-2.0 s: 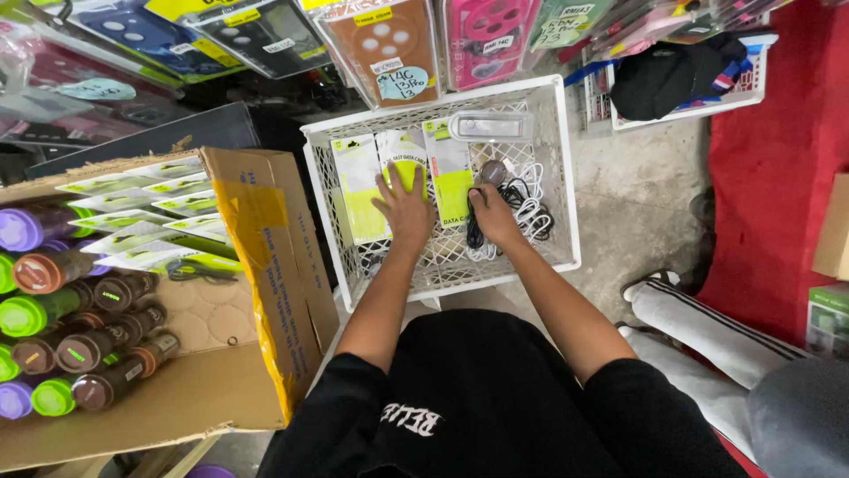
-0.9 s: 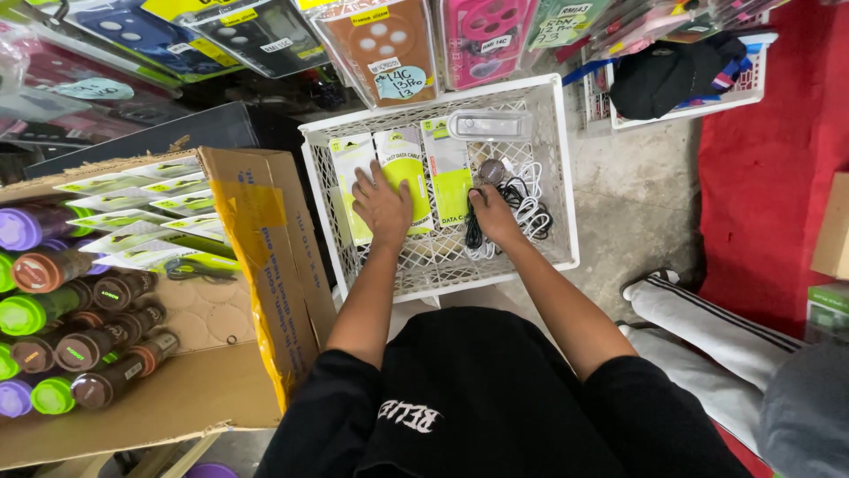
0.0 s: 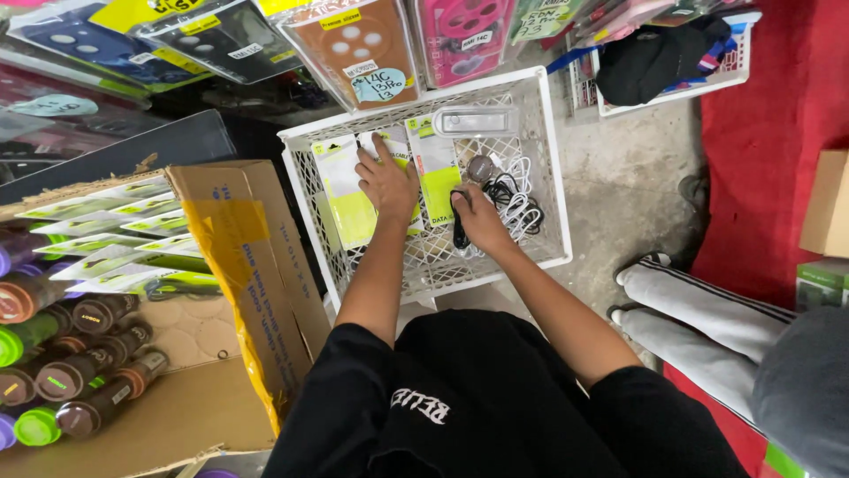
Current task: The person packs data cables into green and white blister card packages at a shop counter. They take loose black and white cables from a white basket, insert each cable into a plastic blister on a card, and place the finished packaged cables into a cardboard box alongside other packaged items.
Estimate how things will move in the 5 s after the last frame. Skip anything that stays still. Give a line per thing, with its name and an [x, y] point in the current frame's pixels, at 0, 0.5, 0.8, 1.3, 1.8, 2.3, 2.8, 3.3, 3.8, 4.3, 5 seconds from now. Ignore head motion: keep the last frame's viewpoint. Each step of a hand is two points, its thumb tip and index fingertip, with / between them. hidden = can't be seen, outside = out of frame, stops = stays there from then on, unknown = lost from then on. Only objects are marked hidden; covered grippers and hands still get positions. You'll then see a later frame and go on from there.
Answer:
coiled black cable: [460, 222] [456, 219] [453, 215] [439, 232] [435, 254] [429, 263] [409, 238] [395, 223] [386, 202] [386, 194] [386, 195]
clear plastic blister: hidden hidden hidden hidden hidden [460, 247] [481, 222] [483, 214] [483, 160] hidden hidden
stack of clear plastic blisters: [475, 121] [475, 121] [475, 121] [475, 121] [475, 121] [475, 121] [475, 121] [475, 121] [475, 121] [476, 128] [468, 144]
left hand: [412, 166]/[370, 135] [414, 166]/[374, 137] [432, 188]/[418, 169] [433, 251]/[439, 233] [431, 270]/[431, 259] [428, 269]/[425, 265] [413, 241]/[404, 239] [411, 227]/[397, 221] [402, 204]/[386, 197] [401, 199]/[385, 192] [402, 196]/[387, 193]
right hand: [454, 196]/[455, 189] [458, 190]/[453, 186] [464, 186]/[455, 182] [454, 207]/[446, 198] [448, 225]/[436, 218] [464, 231]/[451, 221] [488, 218]/[483, 205] [492, 211]/[488, 198] [485, 166]/[492, 131] [496, 146]/[487, 103] [486, 162]/[477, 125]

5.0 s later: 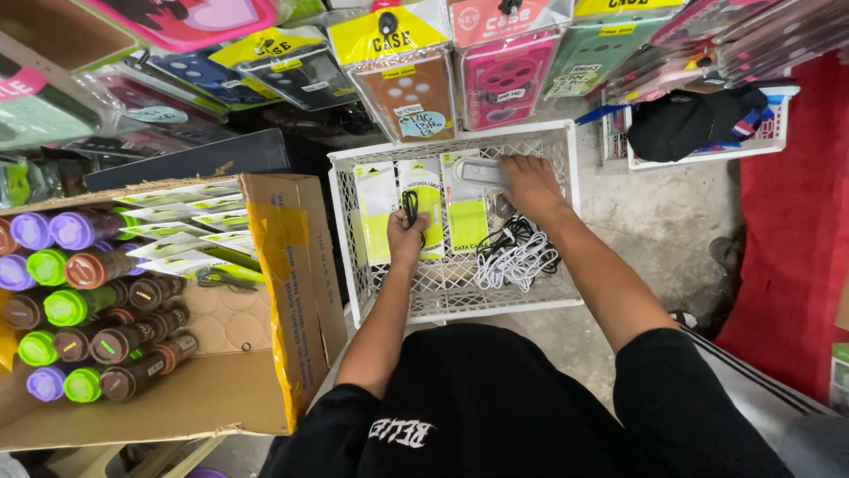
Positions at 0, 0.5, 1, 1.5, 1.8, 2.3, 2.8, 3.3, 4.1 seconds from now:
coiled black cable: [411, 212] [412, 213] [411, 213] [410, 213] [413, 211] [417, 208] [413, 204] [417, 205] [428, 215]
stack of clear plastic blisters: [494, 174] [464, 206] [463, 208] [465, 209] [465, 209] [464, 210] [458, 210] [460, 215] [492, 197]
left hand: [426, 216]/[412, 211] [424, 212]/[413, 209] [422, 212]/[412, 210] [422, 215]/[412, 212] [424, 213]/[413, 209] [429, 212]/[420, 203] [423, 202]/[416, 196] [425, 202]/[421, 196] [438, 214]/[433, 210]
right hand: [508, 192]/[503, 157] [484, 222]/[472, 189] [485, 216]/[478, 178] [519, 172]/[506, 145] [517, 164]/[508, 140] [479, 209]/[478, 187] [471, 231]/[465, 203] [468, 245]/[464, 202] [499, 217]/[492, 177]

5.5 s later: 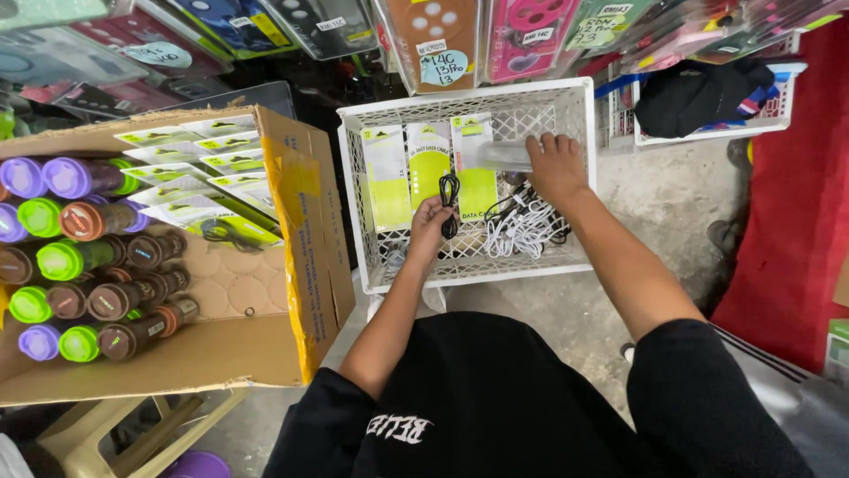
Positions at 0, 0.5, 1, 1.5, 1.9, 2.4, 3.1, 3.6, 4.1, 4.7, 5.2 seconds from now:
coiled black cable: [450, 203] [450, 207] [450, 208] [463, 202] [471, 200] [474, 205] [466, 208] [469, 206] [467, 219] [478, 214] [510, 198]
left hand: [448, 209]/[448, 201] [449, 211]/[450, 201] [448, 212]/[449, 203] [458, 209]/[455, 197] [464, 209]/[466, 198] [469, 214]/[469, 208] [455, 199]/[454, 197] [453, 201]/[458, 200] [456, 208]/[460, 210] [452, 206]/[460, 208] [458, 203]/[456, 197]
right hand: [530, 174]/[531, 138] [560, 161]/[547, 133] [560, 163]/[544, 133] [489, 204]/[488, 185] [471, 216]/[470, 194] [474, 222]/[466, 202] [482, 227]/[473, 200] [487, 223]/[477, 198] [491, 243]/[464, 217] [506, 231]/[484, 205] [510, 203]/[504, 187]

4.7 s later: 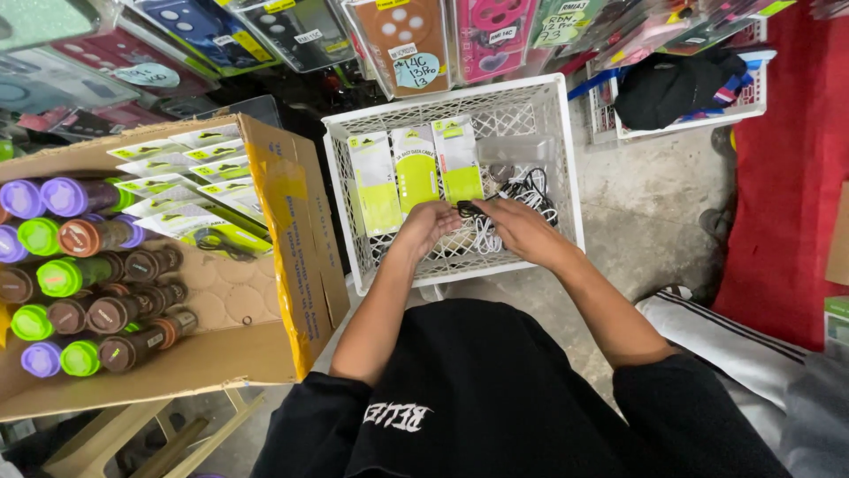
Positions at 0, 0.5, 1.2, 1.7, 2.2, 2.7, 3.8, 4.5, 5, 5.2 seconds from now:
coiled black cable: [470, 208] [500, 192] [529, 201] [528, 195] [532, 214] [531, 214] hidden hidden hidden hidden
left hand: [445, 204]/[453, 207] [451, 201]/[448, 196] [474, 124]/[477, 117] [462, 143]/[462, 132] [519, 200]/[524, 190] [515, 221]/[512, 203] [418, 268]/[404, 236] [92, 303]/[53, 259] [71, 322]/[43, 272] [95, 329]/[61, 277]
right hand: [498, 224]/[474, 199] [500, 197]/[494, 182] [529, 212]/[524, 197] [526, 202]/[530, 191] [529, 203]/[528, 210] [543, 213]/[541, 227] [411, 252]/[408, 241] [126, 275]/[112, 218] [199, 252]/[199, 231] [190, 260]/[196, 250]

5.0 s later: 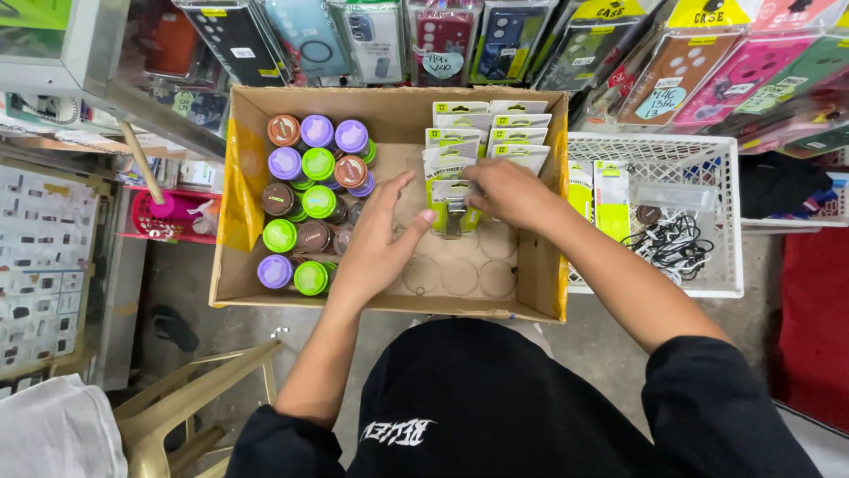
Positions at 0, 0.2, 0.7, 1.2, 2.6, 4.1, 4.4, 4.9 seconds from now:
green and white backing card: [454, 203] [456, 205] [490, 184] [487, 165] [565, 181] [643, 256] [646, 266] [596, 217]
clear plastic blister: [454, 214] [455, 214] [473, 200] [481, 182] [564, 159] [617, 218] [581, 188] [561, 242]
coiled black cable: [454, 216] [456, 217] [472, 202] [481, 184] [559, 162] [611, 223] [576, 195] [556, 247]
left hand: [430, 217]/[412, 171] [439, 230]/[418, 180] [458, 243]/[430, 182] [452, 230]/[442, 176] [573, 231]/[550, 182] [645, 197]/[637, 187] [603, 178]/[594, 167] [571, 215]/[561, 212]
right hand: [469, 203]/[472, 185] [468, 205]/[473, 199] [521, 170]/[516, 157] [499, 186]/[503, 162] [590, 233]/[620, 163] [655, 258]/[655, 256] [664, 262]/[658, 260] [613, 235]/[610, 220]

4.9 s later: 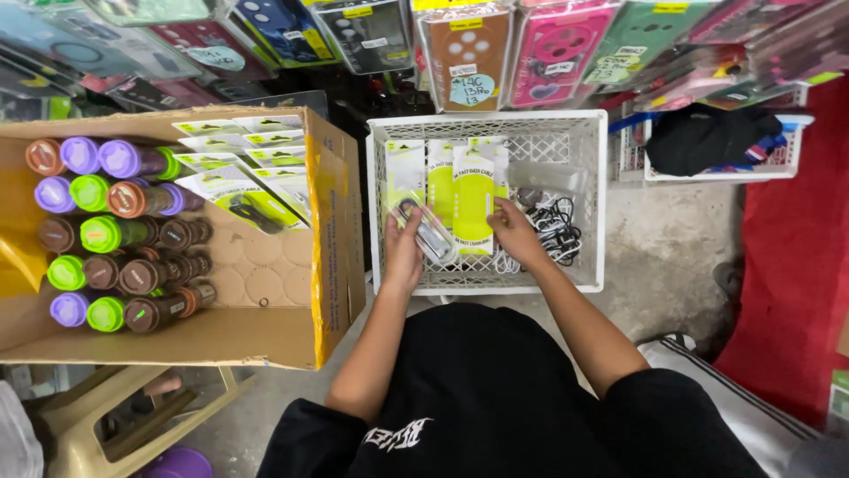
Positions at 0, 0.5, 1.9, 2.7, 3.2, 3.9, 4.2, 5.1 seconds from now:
green and white backing card: [474, 199] [447, 187] stops
clear plastic blister: [427, 232] [410, 239] [548, 199] [545, 196] hidden hidden hidden hidden
coiled black cable: [428, 235] [411, 243] [452, 246] [449, 247] [450, 241] [458, 236] [466, 233] [469, 231]
left hand: [416, 210]/[411, 205] [408, 224]/[406, 216] [457, 238]/[460, 227] [455, 237]/[457, 225] [457, 239]/[458, 224] [457, 237]/[462, 217] [462, 235]/[462, 214] [464, 240]/[465, 229]
right hand: [489, 219]/[490, 201] [463, 203]/[467, 185] [550, 198]/[551, 193] [538, 190]/[537, 191] [523, 198]/[527, 164] [554, 195]/[550, 168] [494, 222]/[497, 199] [474, 249]/[467, 230]

